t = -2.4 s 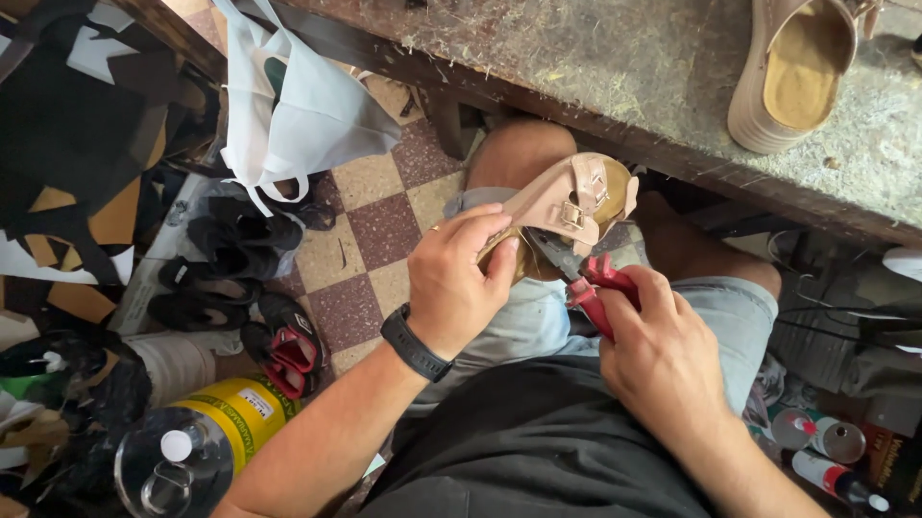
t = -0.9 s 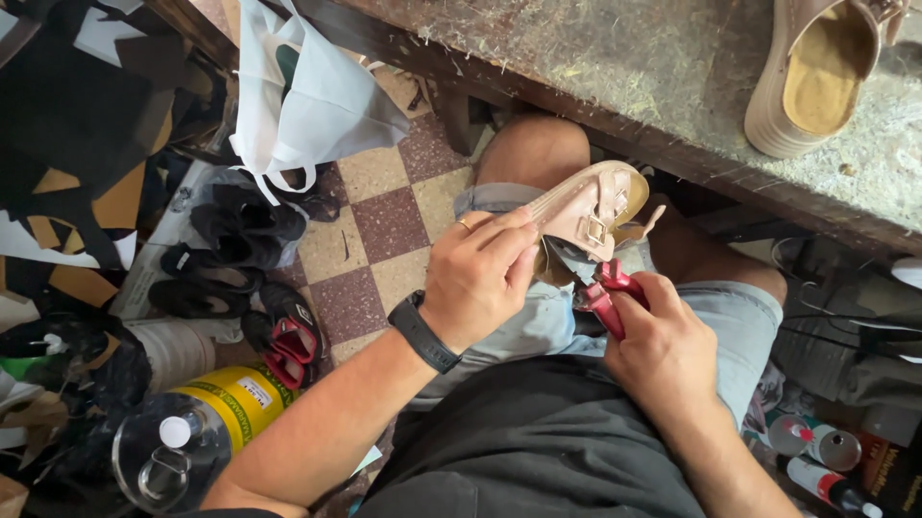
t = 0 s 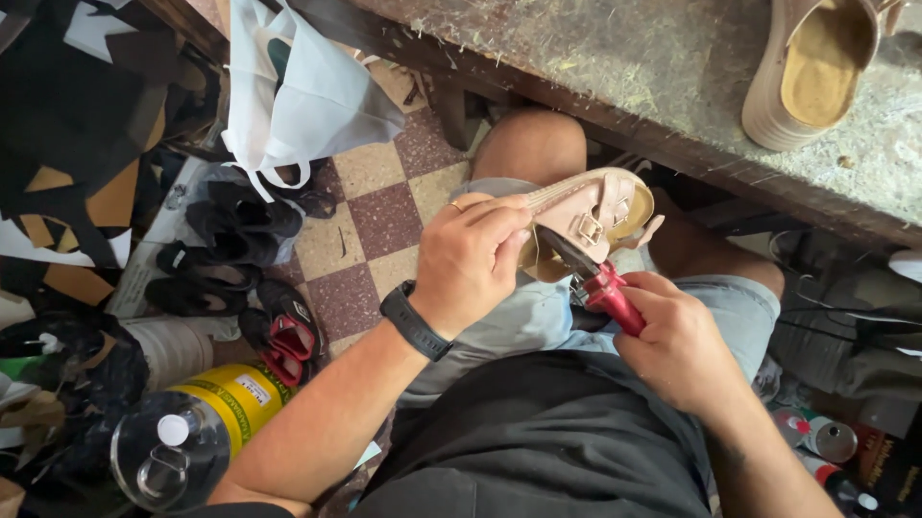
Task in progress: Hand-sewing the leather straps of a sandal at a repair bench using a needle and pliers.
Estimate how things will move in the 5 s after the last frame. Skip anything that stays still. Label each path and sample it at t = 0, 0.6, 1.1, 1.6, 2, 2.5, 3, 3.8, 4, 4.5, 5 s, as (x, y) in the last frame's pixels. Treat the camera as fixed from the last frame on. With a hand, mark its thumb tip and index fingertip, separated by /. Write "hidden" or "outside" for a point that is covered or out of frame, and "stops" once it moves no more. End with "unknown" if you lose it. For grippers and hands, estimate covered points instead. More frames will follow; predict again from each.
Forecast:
red-handled pliers: (598, 282) (591, 286) (598, 286) (596, 297) (595, 298) (600, 296) (595, 296) (594, 300) (594, 299) (638, 288) (630, 277)
sewing needle with thread: (534, 227) (538, 228) (544, 233) (542, 252) (541, 248) (538, 243) (536, 240) (544, 243) (545, 242) (550, 240) (555, 238)
left hand: (522, 227)/(530, 220) (520, 222)/(530, 227) (530, 227)/(539, 234) (533, 240)/(534, 245) (531, 241)/(534, 240) (529, 237)/(529, 235) (530, 234)/(535, 236) (536, 240)/(543, 240) (537, 242)/(545, 240) (542, 252)/(543, 249) (546, 251)/(549, 249)
right hand: (619, 338)/(607, 307) (604, 341)/(585, 308) (605, 334)/(594, 304) (608, 337)/(602, 305) (607, 340)/(601, 308) (610, 336)/(604, 302) (604, 339)/(599, 310) (599, 340)/(598, 311) (599, 340)/(599, 309) (673, 354)/(654, 315) (669, 326)/(652, 296)

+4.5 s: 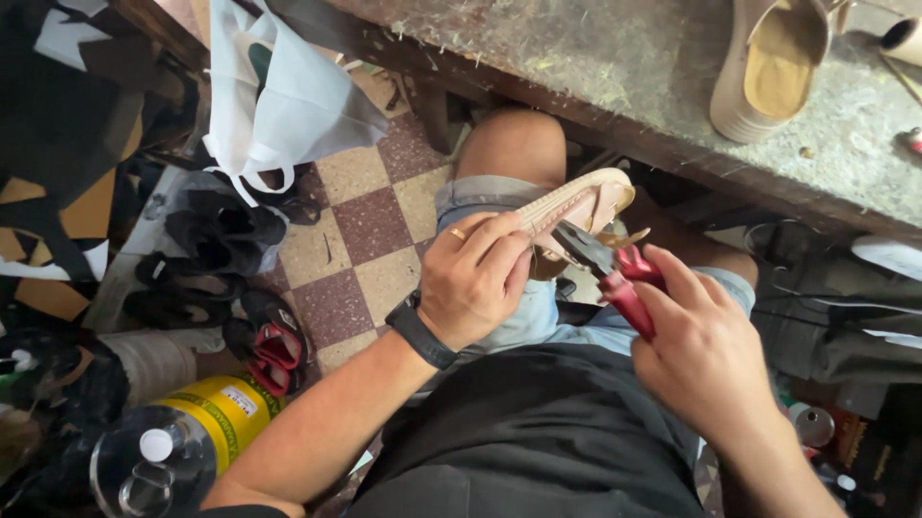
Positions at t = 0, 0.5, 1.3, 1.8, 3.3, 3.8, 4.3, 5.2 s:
pink buckled sandal: (573, 210) (576, 215) (579, 209) (567, 211) (560, 234) (573, 267) (544, 291) (544, 342)
red-handled pliers: (617, 273) (609, 260) (585, 223) (568, 203) (861, 122) stops
sewing needle with thread: (532, 235) (537, 232) (527, 165) (510, 140) (561, 147) hidden hidden hidden
left hand: (525, 243)/(525, 240) (528, 242)/(530, 240) (531, 236)/(522, 245) (520, 225)/(522, 230) (537, 247)/(545, 229) (521, 246)/(533, 215) (513, 245)/(541, 209) (580, 271)/(576, 261)
right hand: (653, 340)/(634, 302) (648, 313)/(631, 284) (605, 270)/(601, 242) (586, 247)/(582, 220) (581, 141)/(558, 142) outside unknown

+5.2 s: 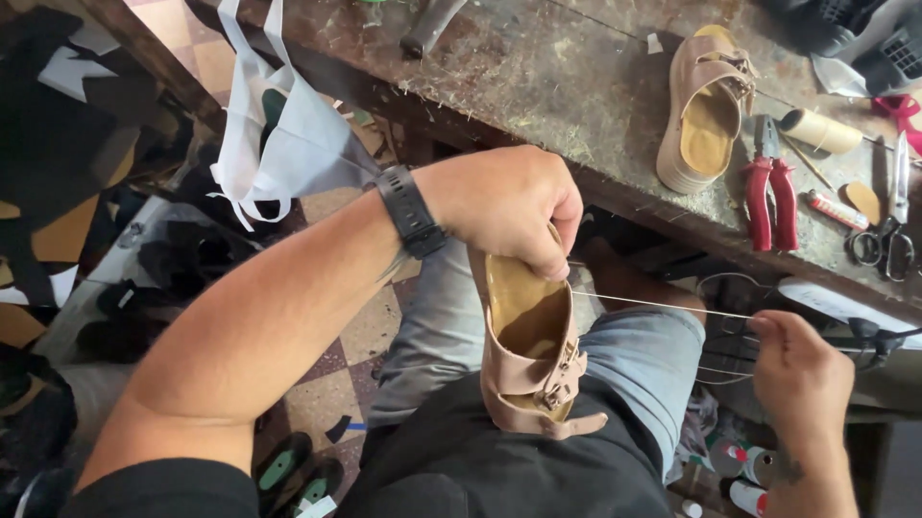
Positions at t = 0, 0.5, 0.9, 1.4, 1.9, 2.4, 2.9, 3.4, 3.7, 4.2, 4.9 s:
pink buckled sandal: (527, 334) (533, 339) (516, 338) (517, 350) (529, 342) (568, 344) (576, 355) (583, 355) (586, 355) (586, 363) (582, 373)
left hand: (556, 274)/(553, 267) (558, 278)/(564, 279) (514, 282)/(545, 274) (511, 297)/(543, 287) (534, 294)/(560, 285) (549, 283)/(604, 280) (548, 300)/(592, 288) (553, 301)/(602, 292) (554, 300)/(604, 291) (575, 313)/(611, 293) (623, 342)/(609, 300)
right hand: (762, 327)/(750, 320) (600, 317)/(572, 291) (728, 252)/(707, 286) (696, 254)/(679, 304) (629, 303)/(601, 316) (640, 356)/(605, 320) (738, 380)/(709, 332) (661, 338)/(635, 328) (665, 334)/(636, 326) (670, 350)/(638, 328) (679, 341)/(640, 318)

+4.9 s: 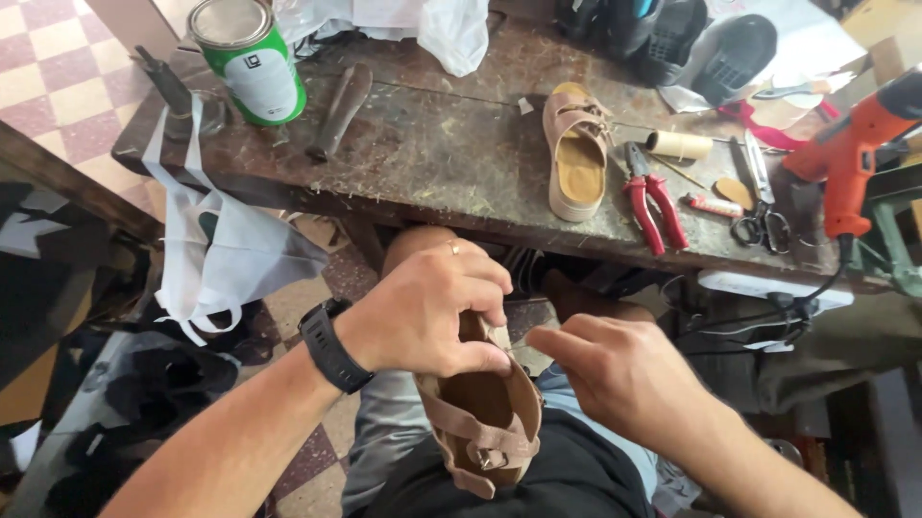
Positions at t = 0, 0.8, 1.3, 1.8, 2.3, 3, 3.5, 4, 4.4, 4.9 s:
sewing needle with thread: hidden hidden hidden hidden (543, 334) (518, 357) (531, 355) (531, 355) (531, 355) (528, 345)
left hand: (512, 366)/(491, 332) (525, 350)/(499, 337) (526, 354)/(493, 337) (513, 357)/(496, 339) (505, 360)/(489, 341) (484, 373)/(489, 339) (515, 353)/(499, 346) (519, 354)/(494, 340) (514, 359)/(500, 340) (487, 337)/(496, 342)
right hand: (571, 353)/(532, 340) (584, 327)/(540, 333) (575, 345)/(531, 353) (563, 343)/(525, 355) (599, 338)/(554, 335) (575, 347)/(537, 348) (572, 346)/(531, 354) (565, 351)/(529, 366) (544, 348)/(533, 360) (572, 337)/(536, 344)

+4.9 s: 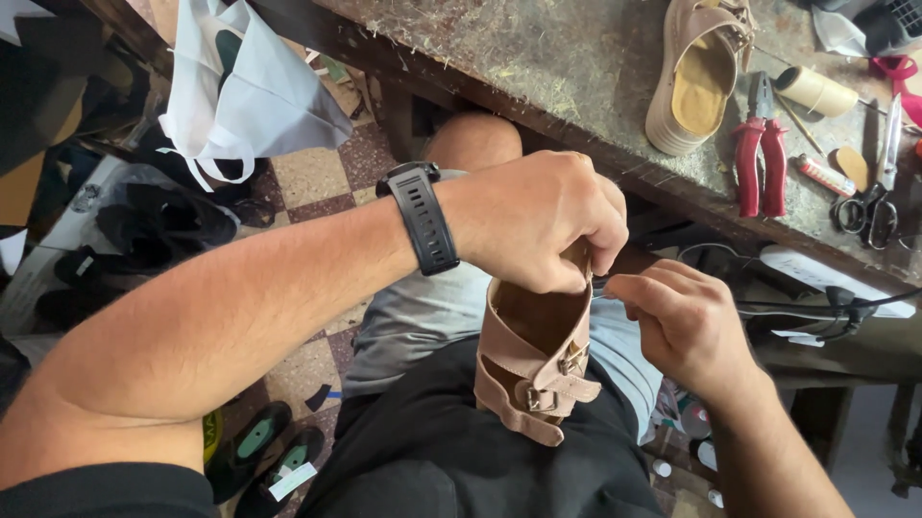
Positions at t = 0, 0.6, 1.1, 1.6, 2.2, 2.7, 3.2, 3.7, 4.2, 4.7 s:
sewing needle with thread: (599, 286) hidden hidden (614, 285) hidden hidden hidden hidden (605, 284) (545, 327)
left hand: (576, 270)/(586, 278) (583, 286)/(584, 291) (584, 275)/(586, 282) (590, 266)/(593, 285) (591, 282)/(595, 292) (589, 289)/(588, 279) (590, 281)/(589, 283) (583, 280)/(581, 284) (575, 274)/(579, 273) (571, 282)/(574, 283)
right hand: (654, 290)/(611, 288) (646, 289)/(608, 297) (620, 292)/(604, 295) (617, 284)/(622, 284) (615, 291)/(608, 304) (626, 286)/(618, 283) (647, 285)/(610, 287) (617, 290)/(599, 295) (625, 281)/(626, 287) (622, 285)/(594, 298)

